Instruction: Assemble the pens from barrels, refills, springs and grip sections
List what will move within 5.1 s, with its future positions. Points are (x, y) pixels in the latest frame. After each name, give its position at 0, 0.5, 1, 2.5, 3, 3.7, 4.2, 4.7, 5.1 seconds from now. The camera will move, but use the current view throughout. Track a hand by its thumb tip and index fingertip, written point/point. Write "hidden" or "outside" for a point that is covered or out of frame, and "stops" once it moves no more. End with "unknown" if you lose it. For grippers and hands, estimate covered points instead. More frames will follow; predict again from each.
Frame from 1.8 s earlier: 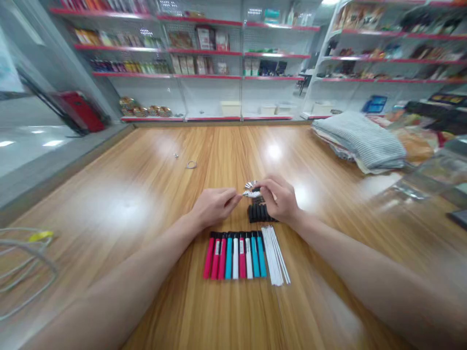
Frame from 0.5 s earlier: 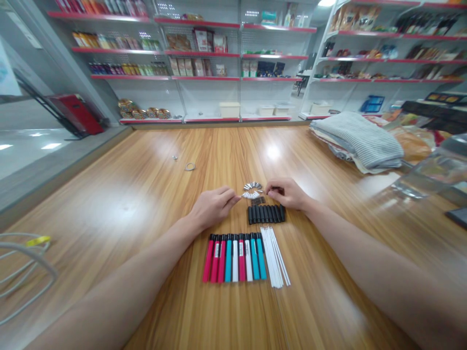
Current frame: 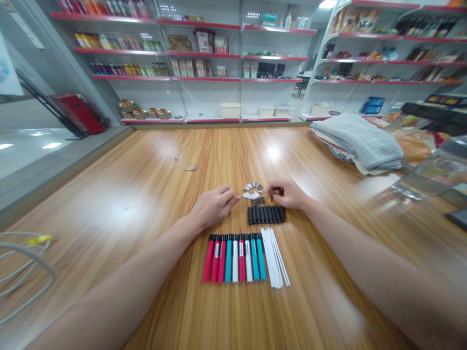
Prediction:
white pen refill: hidden hidden hidden (215, 189) (216, 187) (216, 187) (219, 191) (221, 192) (241, 209)
black pen grip section: (277, 191) (277, 189) (276, 190) (287, 198) (295, 194) (287, 209) (287, 213) (286, 213) hidden
left hand: (237, 200)/(232, 204) (239, 202)/(243, 198) (239, 202)/(243, 197) (213, 194)/(215, 205) (214, 194)/(216, 204) (213, 193)/(214, 204) (218, 197)/(220, 205) (219, 197)/(222, 205) (234, 216)/(239, 213)
right hand: (278, 197)/(269, 197) (274, 196)/(271, 196) (272, 198)/(271, 198) (292, 193)/(293, 191) (293, 190)/(292, 186) (292, 205)/(284, 203) (291, 209)/(285, 207) (291, 207)/(285, 205) (254, 220)/(246, 206)

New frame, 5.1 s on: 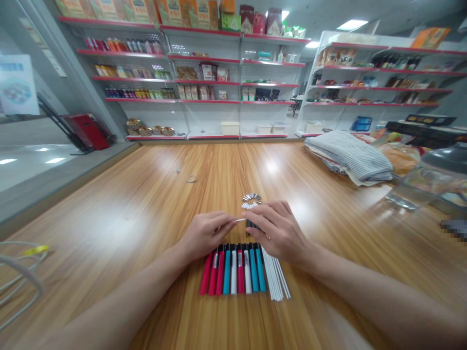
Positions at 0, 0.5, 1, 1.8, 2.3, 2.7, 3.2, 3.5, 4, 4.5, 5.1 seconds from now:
teal pen barrel with black clip: hidden hidden hidden (210, 216) (209, 215) (208, 215) (207, 213) (208, 212) (205, 215) (240, 219) (245, 222)
white pen refill: (239, 220) (244, 231) (243, 233) (245, 211) (277, 230) (296, 265) (285, 268) (282, 268) stops
left hand: (232, 226)/(237, 224) (234, 236)/(237, 234) (234, 236)/(238, 234) (224, 215)/(225, 211) (222, 212)/(222, 216) (222, 212)/(222, 215) (222, 211)/(222, 213) (223, 210)/(223, 214) (211, 200)/(215, 200) (224, 214)/(230, 211) (232, 221)/(238, 219)
right hand: (252, 230)/(244, 216) (255, 234)/(252, 234) (253, 236)/(249, 234) (263, 220)/(264, 220) (288, 224)/(286, 225) (292, 242)/(287, 237) (290, 264)/(300, 255) (283, 265)/(298, 255) (265, 229)/(275, 237) (256, 231)/(249, 215) (256, 231)/(250, 223)

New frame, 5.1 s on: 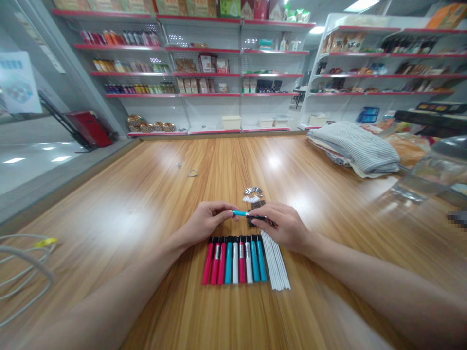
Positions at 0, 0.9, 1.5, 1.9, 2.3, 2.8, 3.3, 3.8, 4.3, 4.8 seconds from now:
teal pen barrel with black clip: (247, 214) (249, 218) (232, 190) (207, 174) (199, 189) (239, 226) (234, 225) (211, 207) (189, 266) (197, 264)
left hand: (233, 213)/(240, 212) (238, 225)/(243, 221) (226, 206)/(231, 208) (212, 193)/(214, 192) (198, 200)/(195, 204) (234, 216)/(238, 214) (236, 218)/(239, 229) (210, 207)/(211, 207) (194, 255)/(182, 267) (202, 254)/(188, 264)
right hand: (257, 223)/(251, 215) (257, 223)/(257, 214) (258, 220)/(259, 195) (262, 216)/(258, 203) (263, 215)/(257, 205) (264, 214)/(257, 211) (264, 215)/(257, 213) stops

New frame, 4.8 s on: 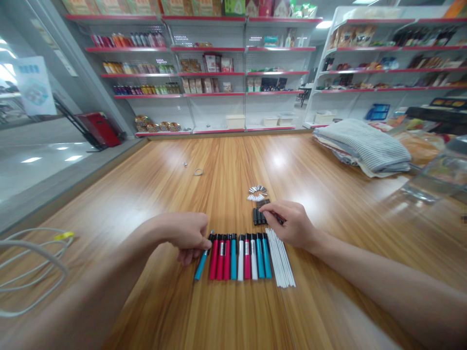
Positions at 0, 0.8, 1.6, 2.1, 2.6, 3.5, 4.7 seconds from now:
teal pen barrel with black clip: (203, 260) (206, 261) (209, 261) (209, 262) (208, 261) (210, 261) (220, 190)
left hand: (208, 250)/(195, 259) (215, 242)/(212, 243) (221, 240)/(215, 242) (218, 241)/(219, 238) (224, 201)/(219, 208) (216, 239)/(197, 238) (219, 194)/(220, 193)
right hand: (268, 216)/(262, 213) (268, 217)/(262, 214) (274, 237)/(271, 242) (274, 237)/(270, 241) unknown

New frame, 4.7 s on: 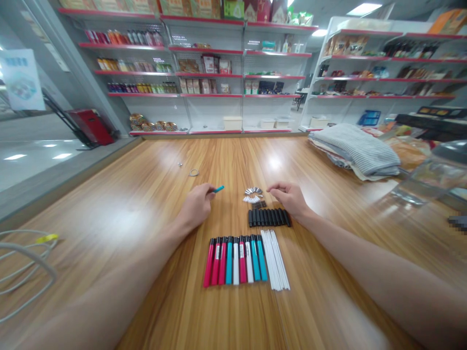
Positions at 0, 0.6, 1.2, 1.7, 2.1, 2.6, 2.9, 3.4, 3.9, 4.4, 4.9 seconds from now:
teal pen barrel with black clip: (215, 192) (218, 193) (219, 193) (231, 191) (239, 200) (234, 197) (232, 194) (232, 196) (236, 197) stops
left hand: (215, 195)/(216, 194) (222, 196)/(220, 195) (224, 197)/(222, 196) (237, 198)/(238, 195) (241, 203)/(247, 200) (238, 200)/(235, 203) (235, 197)/(238, 192) (237, 197)/(234, 200) (239, 200)/(235, 201) (241, 202)/(241, 200) (240, 200)/(238, 204)
right hand: (272, 191)/(268, 193) (279, 247)/(294, 241) (267, 194)/(271, 197) (270, 185)/(267, 186) (271, 186)/(268, 187) (267, 192)/(264, 192) (262, 198)/(258, 197) (260, 198)/(256, 197) (254, 205)/(250, 203) stops

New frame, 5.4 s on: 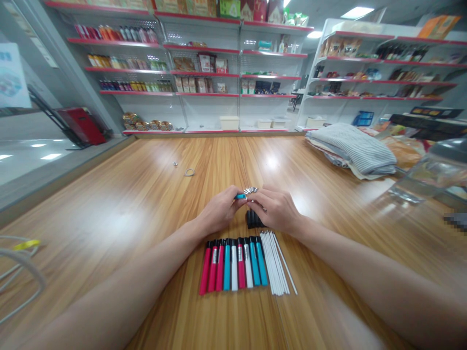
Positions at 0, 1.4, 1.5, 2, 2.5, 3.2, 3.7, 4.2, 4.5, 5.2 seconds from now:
white pen refill: (286, 263) (298, 271) (298, 271) (304, 252) (269, 197) (265, 194) (262, 193) (260, 196) (257, 197) (248, 200)
right hand: (252, 204)/(249, 202) (293, 262)/(308, 252) (294, 262)/(308, 252) (292, 240)/(295, 240) (268, 201)/(269, 197) (265, 199)/(265, 195) (266, 197)/(266, 194) (262, 200)/(261, 197) (261, 201)/(260, 197) (255, 201)/(266, 213)

